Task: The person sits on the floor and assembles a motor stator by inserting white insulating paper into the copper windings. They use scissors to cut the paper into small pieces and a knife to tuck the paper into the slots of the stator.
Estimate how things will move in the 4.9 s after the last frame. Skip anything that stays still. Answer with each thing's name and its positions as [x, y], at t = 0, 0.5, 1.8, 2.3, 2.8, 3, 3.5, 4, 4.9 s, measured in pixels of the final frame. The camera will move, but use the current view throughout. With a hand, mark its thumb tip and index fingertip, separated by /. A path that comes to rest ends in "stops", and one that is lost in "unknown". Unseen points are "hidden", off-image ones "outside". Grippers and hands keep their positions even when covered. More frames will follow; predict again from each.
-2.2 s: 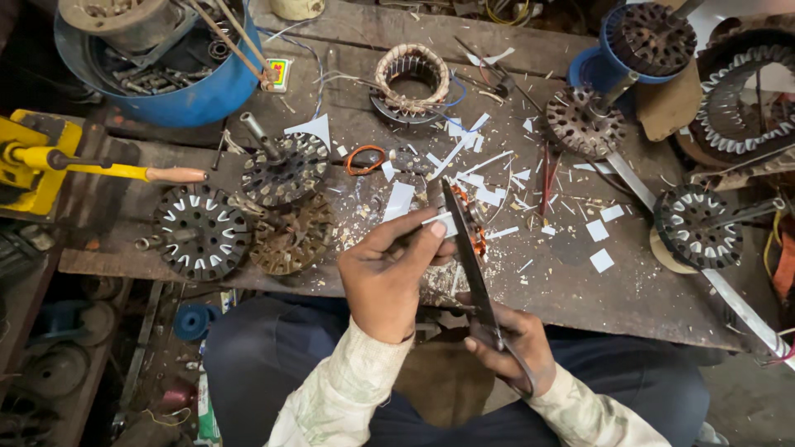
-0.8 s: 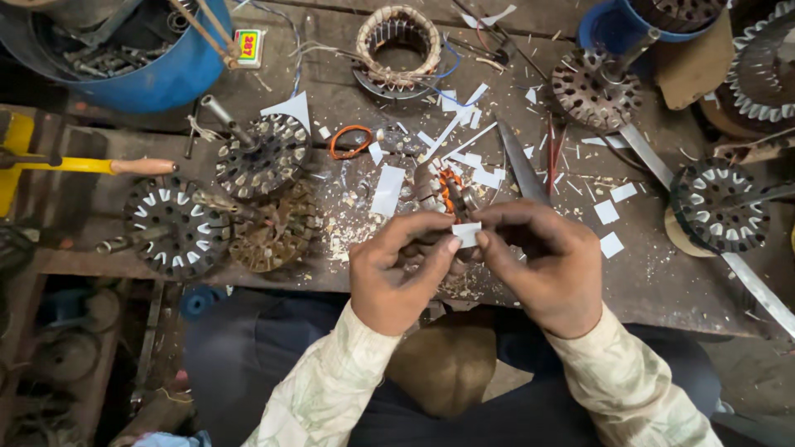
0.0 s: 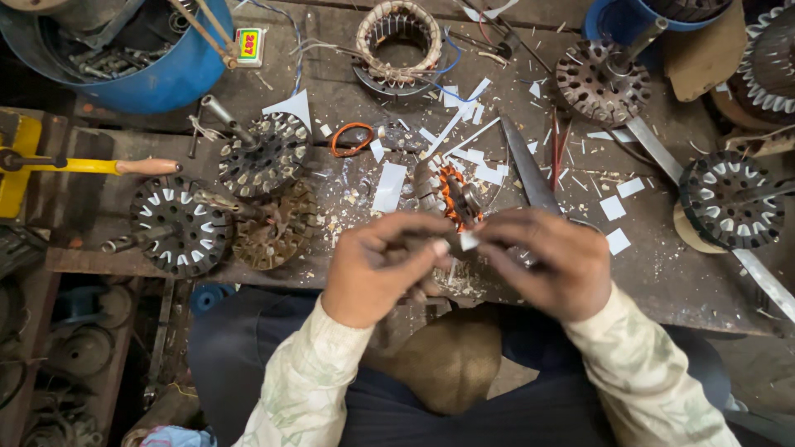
stator with orange copper windings: [452, 206] [437, 200] [440, 200] [443, 199] [441, 198] stops
small white insulating paper piece: [468, 241] [451, 225] hidden [458, 219] hidden hidden hidden hidden hidden
left hand: [434, 249]/[439, 234] [433, 241]/[432, 235] [438, 240]/[436, 235] [439, 236]/[435, 224] [433, 233]/[433, 221] [425, 230]/[430, 218] [425, 232]/[427, 218] [427, 232]/[425, 214] [430, 235]/[431, 222]
right hand: [485, 249]/[483, 228] [464, 231]/[464, 214] [471, 239]/[450, 210] [476, 225]/[473, 207] [468, 249]/[458, 219] [457, 250]/[463, 214] [455, 246]/[454, 214] [457, 244]/[456, 213] [455, 243]/[458, 200]

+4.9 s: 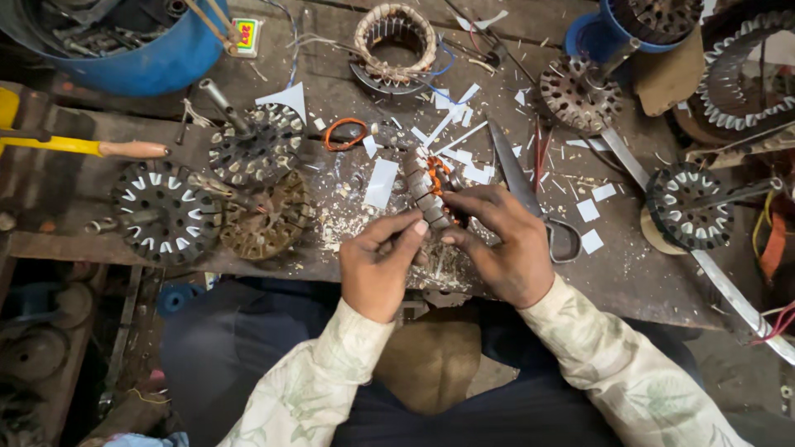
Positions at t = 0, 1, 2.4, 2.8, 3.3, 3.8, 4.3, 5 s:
stator with orange copper windings: [430, 190] [425, 198] [452, 216] [451, 213] [473, 234] [479, 240] stops
small white insulating paper piece: [476, 175] [476, 175] [476, 175] [476, 175] [476, 175] [476, 175] [476, 175] [501, 166]
left hand: [422, 230]/[422, 218] [376, 200]/[387, 203] [477, 265]/[431, 180] [477, 260]/[430, 171] [469, 305]/[472, 185] [410, 184]/[404, 163] [422, 208]/[422, 193] [418, 207]/[415, 191]
right hand: [446, 237]/[451, 195] [445, 246]/[441, 203] [580, 224]/[610, 209] [539, 206]/[556, 204] [524, 206]/[535, 198] [467, 163]/[469, 144] [485, 164]/[488, 154] [512, 168]/[514, 158]

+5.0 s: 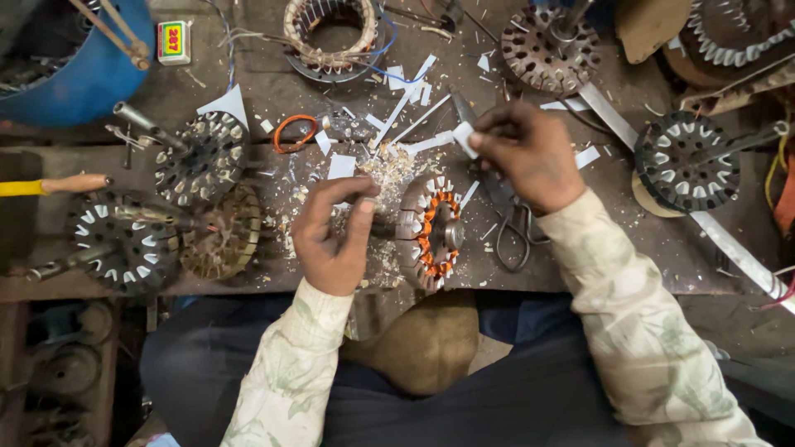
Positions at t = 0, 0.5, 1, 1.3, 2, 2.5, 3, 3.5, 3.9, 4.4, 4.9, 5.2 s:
large metal scissors: [497, 189] [497, 189] [497, 189] [495, 196] [522, 167] [503, 164] [496, 164] stops
stator with orange copper windings: [430, 232] [430, 232] [430, 232] [430, 232] [430, 232] [430, 232] [431, 245] [428, 247] [433, 249] [434, 241] [441, 238] [439, 236]
small white insulating paper piece: [466, 138] [439, 212] [403, 219] [390, 211] [431, 160] [457, 160] [391, 209] [366, 216] [408, 201] [421, 194] stops
left hand: [368, 200]/[362, 183] [429, 233]/[425, 207] [387, 227]/[390, 209] [381, 223]/[368, 193] [423, 171]/[407, 168] [450, 166]/[437, 163] [384, 220]/[374, 220] [365, 223]/[359, 220] [398, 204]/[395, 201] [411, 202]/[406, 191] [420, 204]/[416, 195] [419, 202]/[413, 195]
right hand: [476, 140]/[480, 128] [465, 209]/[465, 195] [522, 230]/[540, 217] [503, 240]/[524, 192] [527, 211]/[555, 163] [516, 215]/[526, 174] [490, 214]/[493, 187] [464, 244]/[478, 222] [461, 251]/[467, 236] [455, 245]/[467, 228] [460, 242]/[473, 228] [458, 239]/[469, 224]

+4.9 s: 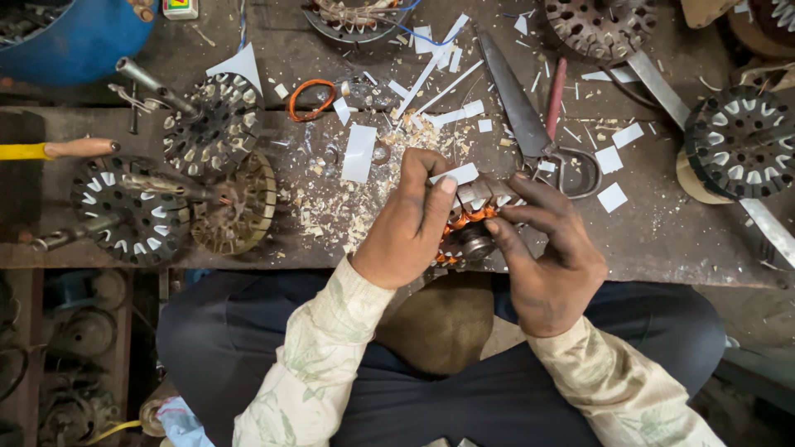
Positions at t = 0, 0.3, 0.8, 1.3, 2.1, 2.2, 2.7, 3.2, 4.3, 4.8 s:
stator with orange copper windings: [470, 221] [467, 217] [468, 213] [467, 213] [466, 212] [467, 210] [460, 218] [465, 227] [465, 208] [486, 217]
small white insulating paper piece: [457, 175] [456, 174] [460, 179] [458, 176] [457, 176] [457, 174] [415, 173] [407, 172] [396, 172] [396, 172]
left hand: [448, 182]/[443, 172] [447, 180]/[439, 172] [453, 183]/[443, 174] [449, 183]/[443, 175] [449, 180]/[445, 173] [448, 182]/[442, 174] [408, 175]/[407, 160] [402, 180]/[412, 156] [426, 201]/[427, 129] [454, 192]/[488, 161]
right hand: [491, 226]/[506, 211] [489, 223]/[502, 207] [490, 223]/[501, 205] [495, 225]/[503, 206] [497, 224]/[504, 208] [494, 222]/[510, 204] [493, 222]/[505, 203] [488, 222]/[523, 184] [433, 298]/[452, 246] [534, 245]/[542, 232]

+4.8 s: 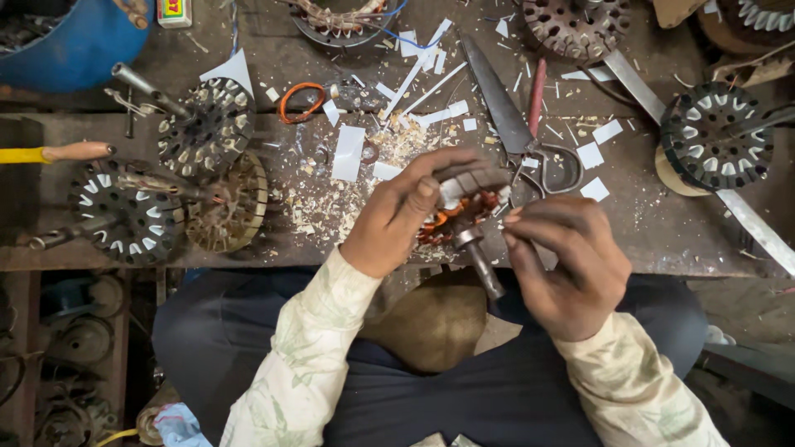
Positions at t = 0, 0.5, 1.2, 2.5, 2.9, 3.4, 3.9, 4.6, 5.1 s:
large metal scissors: [515, 137] [515, 137] [515, 137] [515, 137] [515, 137] [515, 137] [515, 137] [512, 137] [569, 119]
stator with orange copper windings: [460, 202] [472, 196] [472, 193] [473, 192] [474, 194] [467, 196] [450, 206] [442, 191] [442, 191]
wide white rectangular paper strip: [348, 153] [348, 153] [348, 153] [348, 153] [348, 153] [348, 153] [348, 153] [348, 153] [355, 136]
left hand: [433, 183]/[467, 155] [463, 160]/[485, 160] [473, 161]/[486, 155] [448, 195]/[463, 175] [452, 188]/[451, 173] [440, 179]/[438, 166] [428, 186]/[424, 171] [363, 167]/[341, 127] [361, 156]/[340, 135]
right hand: [513, 233]/[518, 219] [477, 213]/[488, 200] [486, 210]/[483, 196] [494, 206]/[489, 190] [532, 180]/[531, 155] [514, 177]/[516, 153] [507, 184]/[501, 164] [532, 189]/[548, 134] [565, 183]/[603, 110]

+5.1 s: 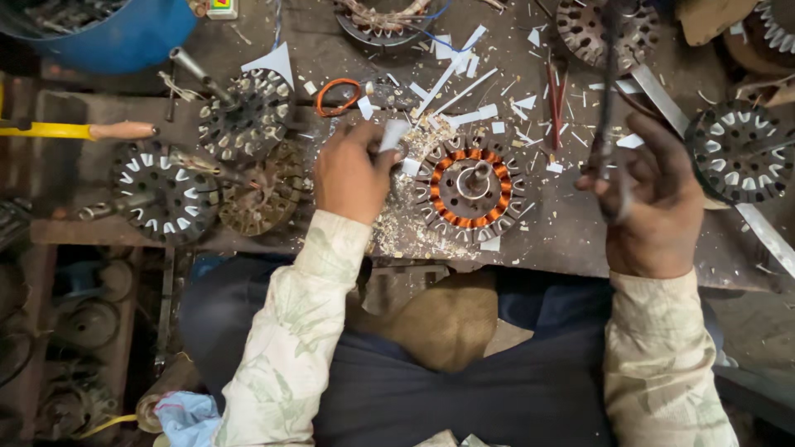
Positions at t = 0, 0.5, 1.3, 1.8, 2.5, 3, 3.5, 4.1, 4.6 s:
large metal scissors: [604, 130] [646, 153] [688, 216] [655, 160] [547, 175] [561, 176] [558, 173] [663, 180] [527, 255]
wide white rectangular paper strip: [393, 135] [401, 124] [416, 119] [404, 144] [422, 121] [496, 166] [437, 148] [344, 103] [363, 144]
left hand: [395, 155]/[377, 134] [394, 139]/[381, 113] [396, 145]/[391, 133] [391, 159]/[398, 127] [441, 174]/[420, 126] [481, 197]/[476, 173] [428, 171]/[404, 136] [350, 127]/[339, 102] [363, 150]/[347, 106]
right hand: [595, 191]/[634, 126] [655, 216]/[587, 167] [601, 330]/[567, 220] [613, 186]/[661, 150] [550, 207]/[560, 177] [627, 207]/[644, 196] [558, 222]/[586, 177] [666, 205]/[630, 165] [544, 340]/[498, 262]

